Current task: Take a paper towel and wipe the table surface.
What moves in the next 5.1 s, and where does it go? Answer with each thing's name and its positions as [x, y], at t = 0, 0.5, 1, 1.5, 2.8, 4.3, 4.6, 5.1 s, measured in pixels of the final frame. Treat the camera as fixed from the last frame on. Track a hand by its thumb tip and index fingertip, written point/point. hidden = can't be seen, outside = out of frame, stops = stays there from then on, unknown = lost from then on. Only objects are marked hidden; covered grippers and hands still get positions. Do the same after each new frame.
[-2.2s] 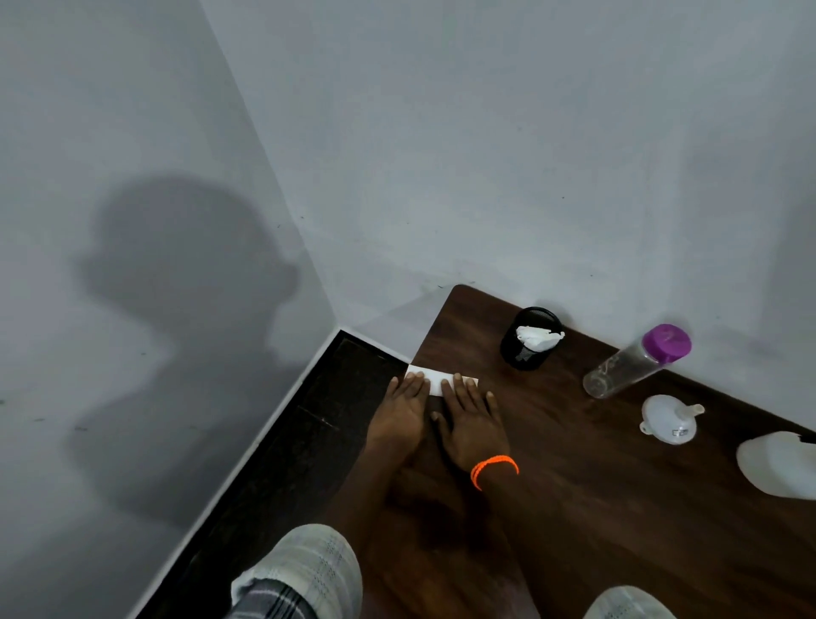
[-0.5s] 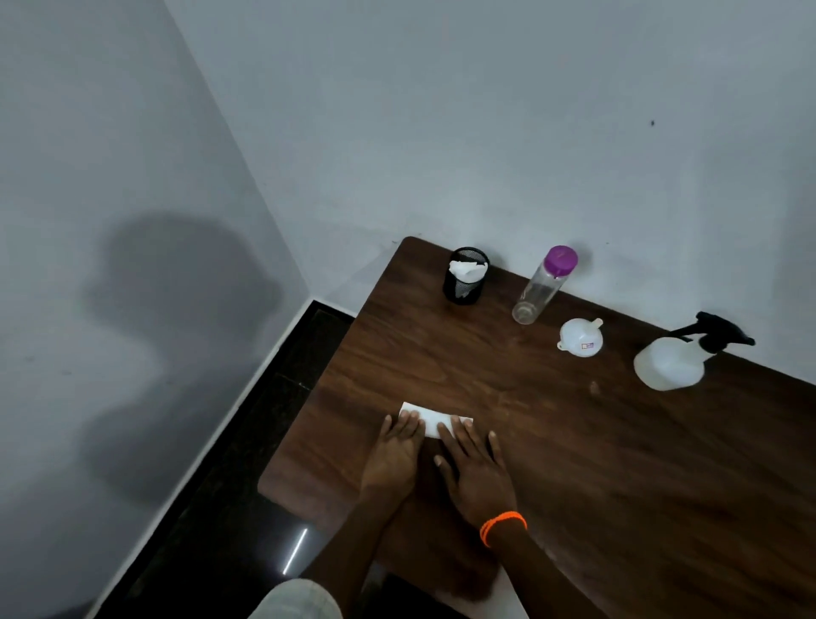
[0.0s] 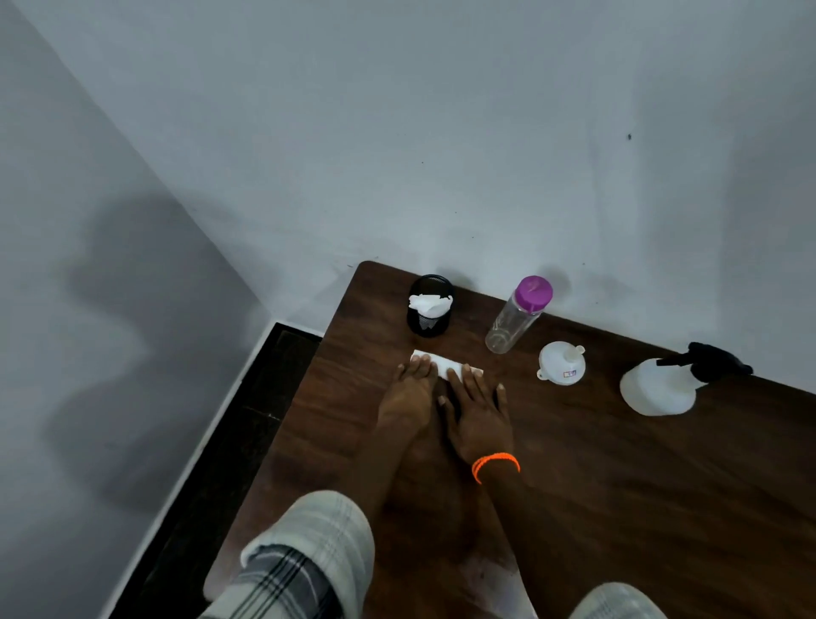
white paper towel: [446, 365] [490, 385] [486, 472] [506, 590] [602, 431] outside outside [705, 520]
right hand: [447, 399]/[453, 372] [487, 418]/[497, 390] [489, 518]/[492, 477] outside/[514, 591] [602, 465]/[610, 436] outside outside [712, 560]/[708, 532]

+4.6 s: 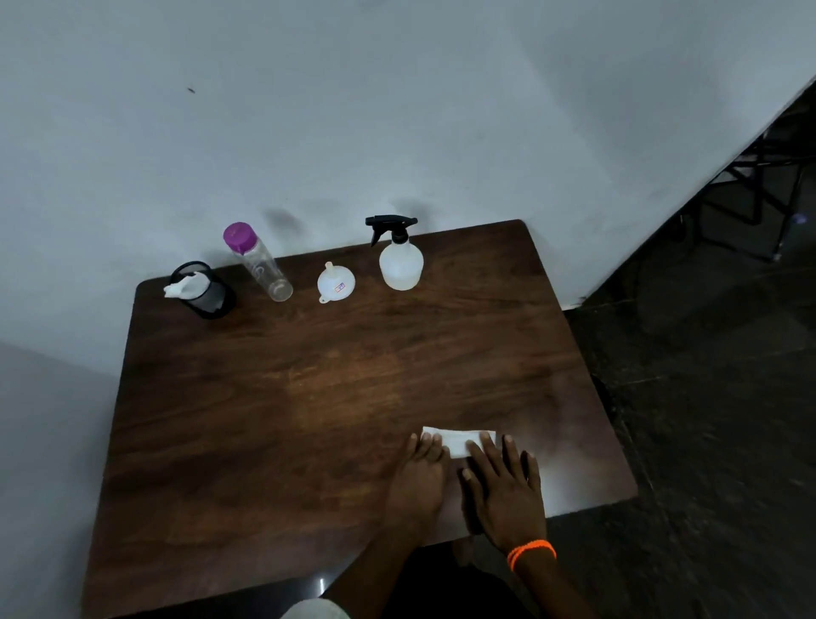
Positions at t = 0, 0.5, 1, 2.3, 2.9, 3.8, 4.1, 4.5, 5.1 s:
white paper towel: [458, 442] [459, 339] [467, 285] [502, 450] [394, 493] [196, 524] [141, 537] [127, 557] [233, 533]
left hand: [437, 488]/[435, 485] [446, 364]/[444, 335] [454, 303]/[453, 283] [486, 472]/[487, 445] [367, 535]/[375, 504] [165, 589]/[188, 567] [109, 603]/[135, 585] outside/[122, 609] [209, 612]/[214, 598]
right hand: [471, 472]/[471, 443] [467, 361]/[471, 346] [475, 300]/[480, 289] [499, 492]/[515, 466] [394, 549]/[411, 503] [204, 579]/[224, 530] [156, 588]/[172, 539] [151, 599]/[160, 553] [260, 582]/[260, 535]

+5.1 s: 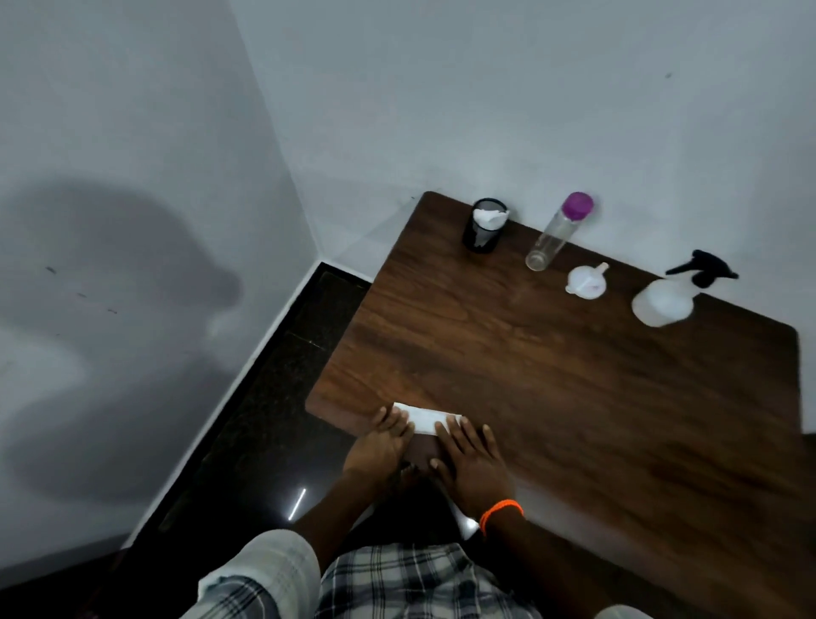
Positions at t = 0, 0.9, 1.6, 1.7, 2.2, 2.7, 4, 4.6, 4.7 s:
white paper towel: [426, 420] [622, 498] [618, 433] [602, 416] [516, 347] [417, 317] [481, 402] [550, 421] [542, 420]
left hand: [397, 464]/[387, 455] [604, 510]/[598, 487] [596, 438]/[600, 422] [571, 428]/[575, 419] [488, 366]/[489, 363] [393, 344]/[394, 337] [448, 435]/[447, 428] [521, 429]/[518, 423] [513, 424]/[512, 418]
right hand: [434, 470]/[439, 435] [616, 546]/[623, 519] [617, 467]/[621, 446] [603, 448]/[608, 427] [511, 382]/[524, 373] [419, 348]/[432, 330] [488, 449]/[490, 421] [575, 449]/[570, 440] [569, 444]/[562, 431]

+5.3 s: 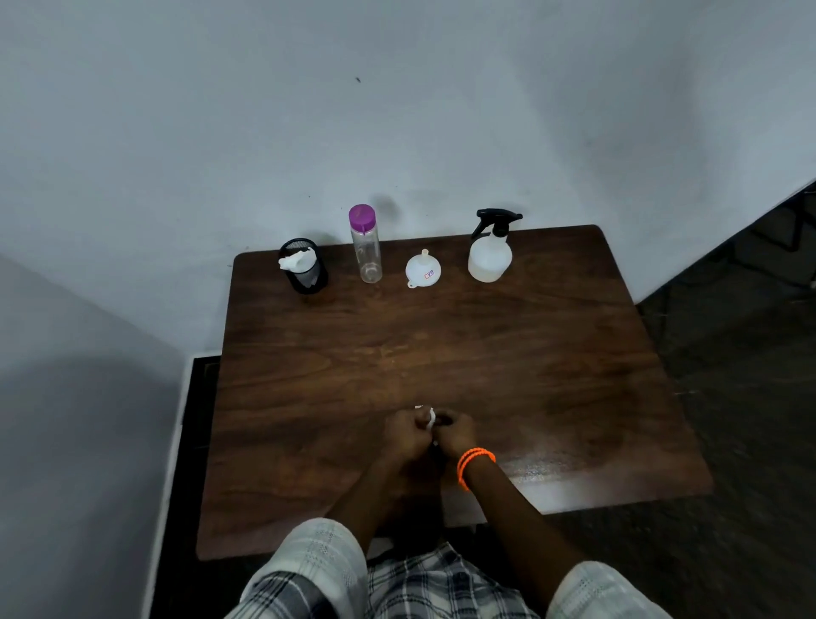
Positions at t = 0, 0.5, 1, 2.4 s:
white paper towel: [430, 417] [434, 377] [492, 343] [766, 344]
left hand: [434, 419]/[440, 415] [432, 376]/[436, 370] [481, 345]/[486, 337] [771, 357]/[768, 359]
right hand: [432, 431]/[423, 419] [448, 388]/[441, 370] [494, 350]/[494, 339] [763, 355]/[766, 342]

